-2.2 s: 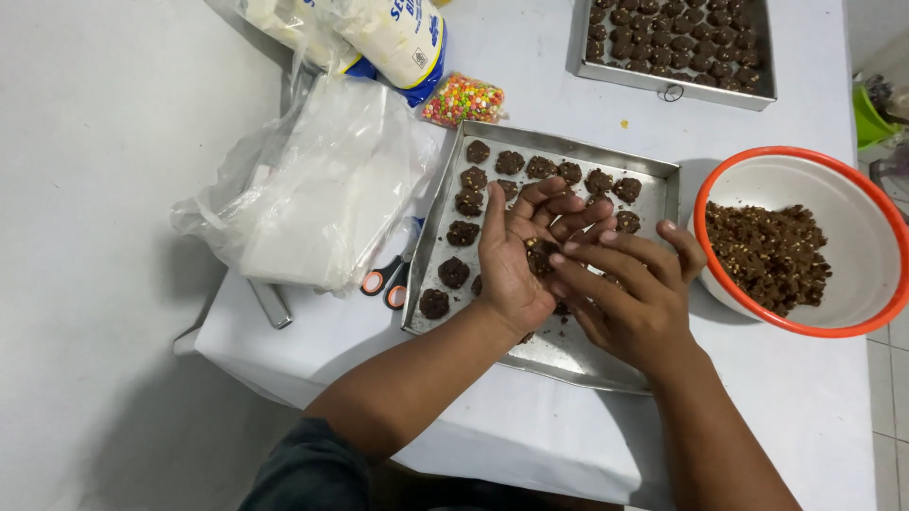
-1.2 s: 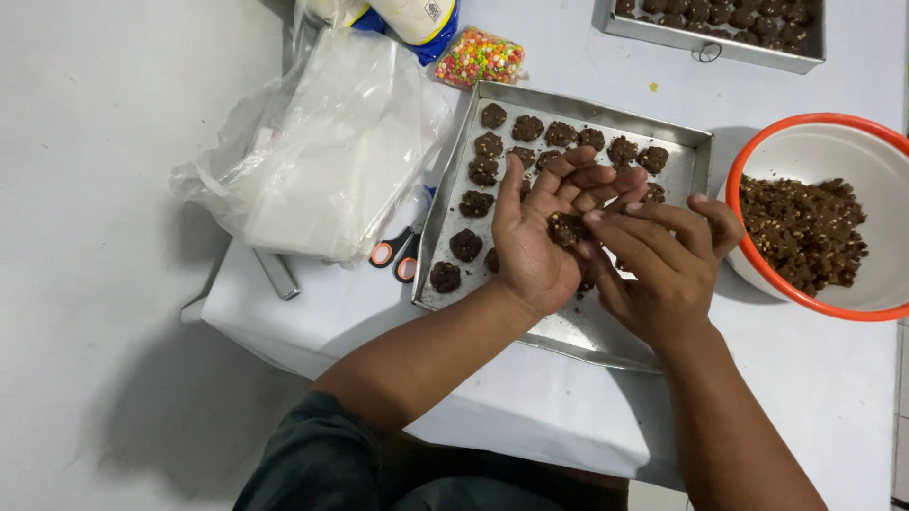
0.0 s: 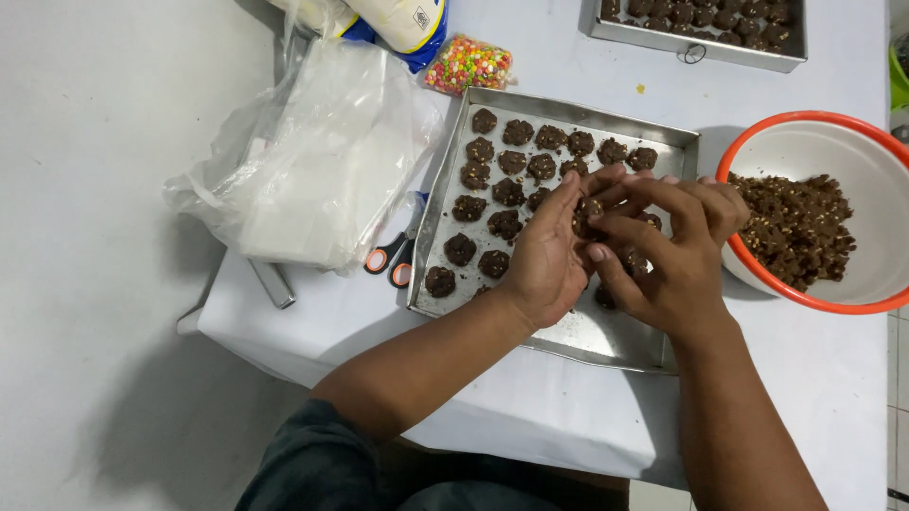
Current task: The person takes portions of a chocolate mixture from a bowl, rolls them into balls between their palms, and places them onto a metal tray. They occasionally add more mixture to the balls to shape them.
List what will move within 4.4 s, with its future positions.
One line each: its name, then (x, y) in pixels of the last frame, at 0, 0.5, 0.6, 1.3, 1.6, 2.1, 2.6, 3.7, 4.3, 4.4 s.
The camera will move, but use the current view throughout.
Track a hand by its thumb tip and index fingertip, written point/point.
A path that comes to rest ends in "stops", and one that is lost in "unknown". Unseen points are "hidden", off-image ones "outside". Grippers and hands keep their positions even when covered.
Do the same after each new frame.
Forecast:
chocolate nut dough ball: (587, 217) (598, 223) (605, 227) (613, 236) (616, 232) (650, 214) (637, 218) (571, 234) (578, 240) (578, 241)
left hand: (572, 172)/(624, 172) (592, 189)/(627, 166) (609, 212)/(630, 168) (629, 232)/(651, 175) (627, 217)/(651, 179) (630, 206)/(646, 190) (573, 175)/(630, 188) (535, 167)/(600, 150) (538, 171)/(614, 156) (540, 171)/(615, 160)
right hand: (596, 236)/(599, 226) (598, 245)/(616, 192) (599, 244)/(615, 190) (608, 249)/(617, 208) (605, 247)/(624, 205) (629, 226)/(656, 183) (624, 235)/(639, 186) (603, 238)/(606, 235) (613, 244)/(622, 241) (619, 242)/(628, 240)

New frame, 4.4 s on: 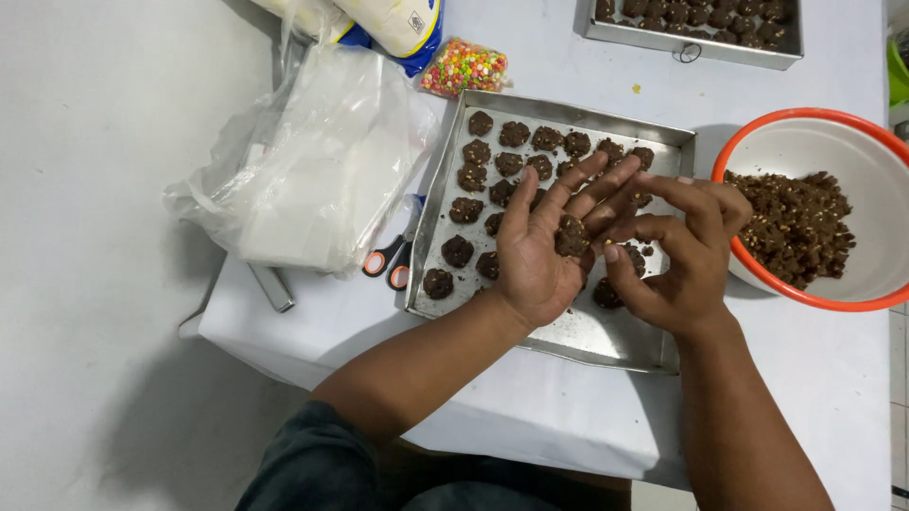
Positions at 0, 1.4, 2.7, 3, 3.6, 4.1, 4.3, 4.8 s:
chocolate nut dough ball: (571, 237) (549, 224) (561, 235) (569, 238) (583, 246) (584, 248) (581, 242) (571, 246)
left hand: (532, 168)/(606, 155) (495, 162)/(570, 154) (511, 166)/(584, 159) (515, 171)/(595, 145) (542, 168)/(611, 135) (544, 170)/(617, 145) (541, 169)/(614, 146) (529, 176)/(604, 141)
right hand: (612, 237)/(621, 236) (563, 259)/(559, 240) (571, 275)/(578, 210) (576, 273)/(580, 208) (571, 271)/(586, 221) (574, 275)/(597, 221) (591, 257)/(592, 209) (574, 267)/(583, 228)

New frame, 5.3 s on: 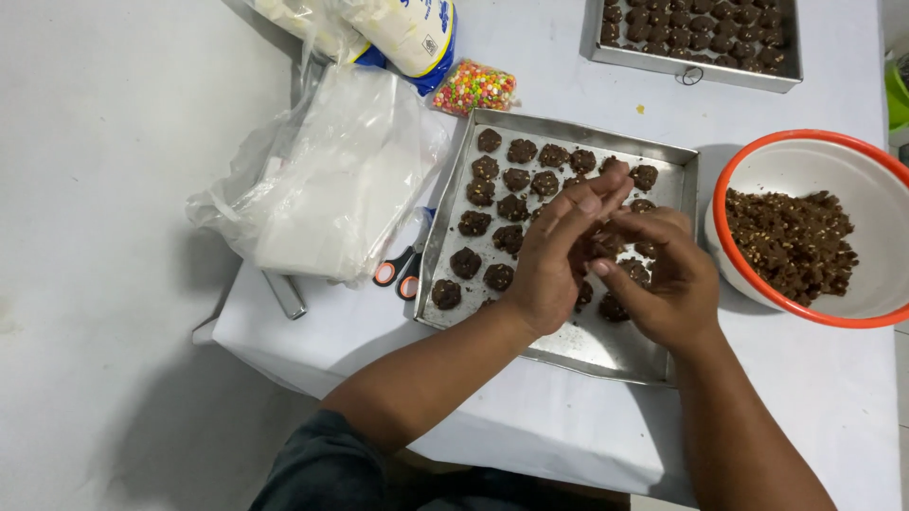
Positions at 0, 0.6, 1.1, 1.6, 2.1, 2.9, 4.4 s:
chocolate nut dough ball: (602, 243) (639, 223) (641, 221) (640, 222) (641, 212) (638, 218) (623, 205)
left hand: (592, 198)/(628, 182) (629, 221)/(638, 185) (628, 224)/(635, 207) (625, 221)/(630, 197) (625, 219)/(631, 196) (633, 212)/(634, 194) (614, 211)/(619, 185)
right hand: (591, 266)/(616, 219) (633, 231)/(665, 194) (633, 229)/(648, 200) (626, 238)/(659, 191) (624, 233)/(649, 195) (618, 238)/(657, 186) (758, 196)/(758, 180)

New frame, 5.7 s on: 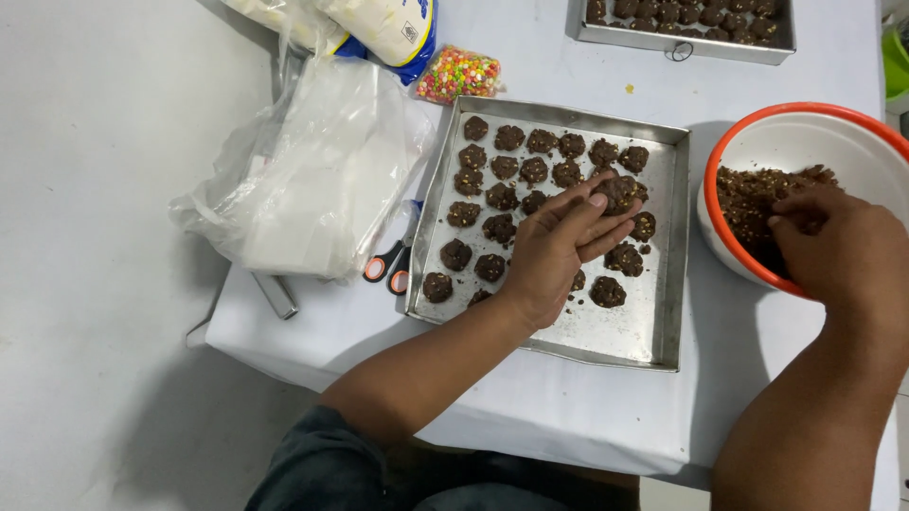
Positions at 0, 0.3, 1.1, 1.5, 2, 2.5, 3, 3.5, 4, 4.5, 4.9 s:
left hand: (601, 200)/(615, 174) (601, 200)/(616, 175) (600, 199)/(612, 175) (602, 201)/(616, 175) (601, 201)/(616, 176) (600, 200)/(614, 174) (600, 201)/(615, 176) (606, 204)/(619, 179) (608, 208)/(618, 182) (611, 209)/(619, 183) (617, 210)/(619, 184)
right hand: (782, 224)/(779, 210) (778, 226)/(780, 205) (774, 226)/(778, 211) (779, 226)/(780, 211) (772, 220)/(783, 212) (775, 222)/(783, 215) (794, 213)/(793, 199) (711, 190)/(722, 189) (623, 218)/(633, 218) (625, 209)/(633, 208) (626, 213)/(635, 204)

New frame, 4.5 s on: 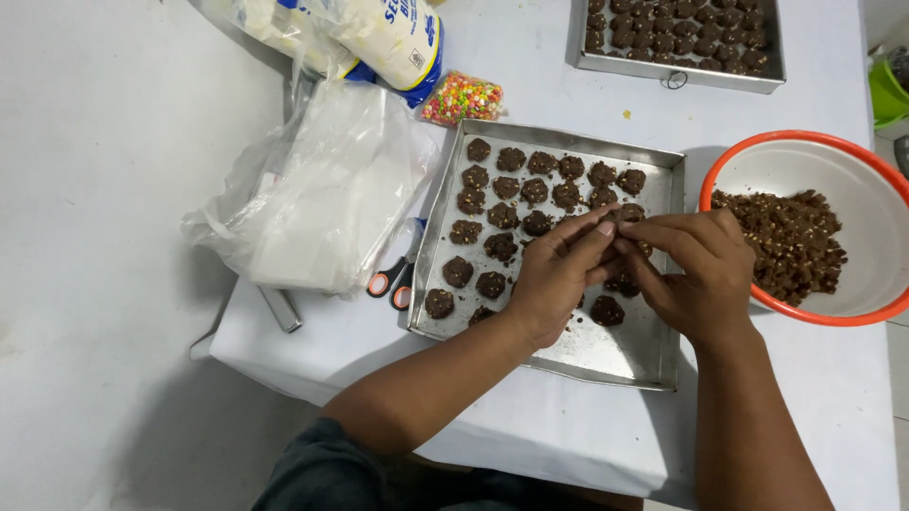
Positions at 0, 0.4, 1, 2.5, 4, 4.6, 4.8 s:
chocolate nut dough ball: (628, 219) (627, 219) (619, 220) (614, 218) stops
left hand: (609, 230)/(617, 204) (614, 231)/(617, 205) (612, 235)/(617, 208) (610, 230)/(607, 199) stops

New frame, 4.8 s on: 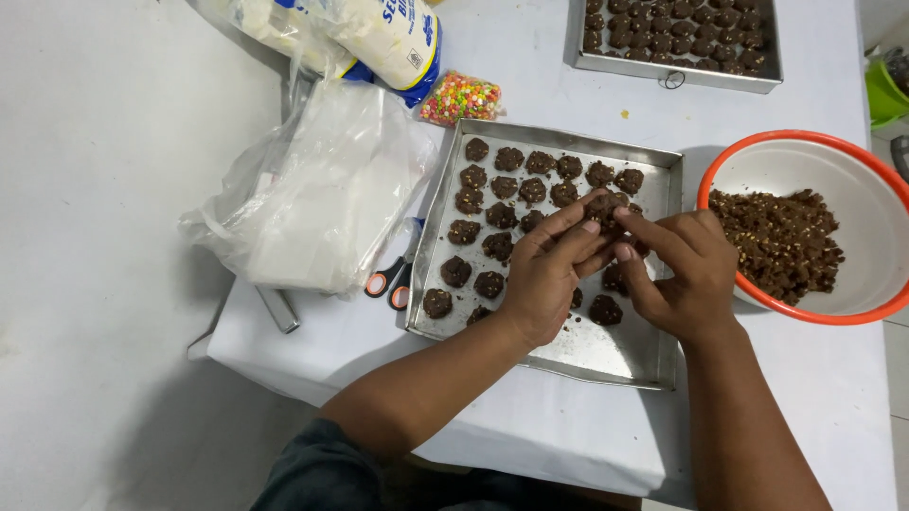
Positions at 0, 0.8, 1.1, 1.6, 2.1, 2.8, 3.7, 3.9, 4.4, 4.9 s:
right hand: (620, 240)/(620, 213) (632, 232)/(643, 198) (629, 227)/(643, 201) (622, 228)/(640, 202) (624, 229)/(638, 205) (608, 243)/(638, 188) (612, 243)/(630, 200) (610, 241)/(629, 201) (613, 241)/(633, 197) (619, 245)/(642, 200)

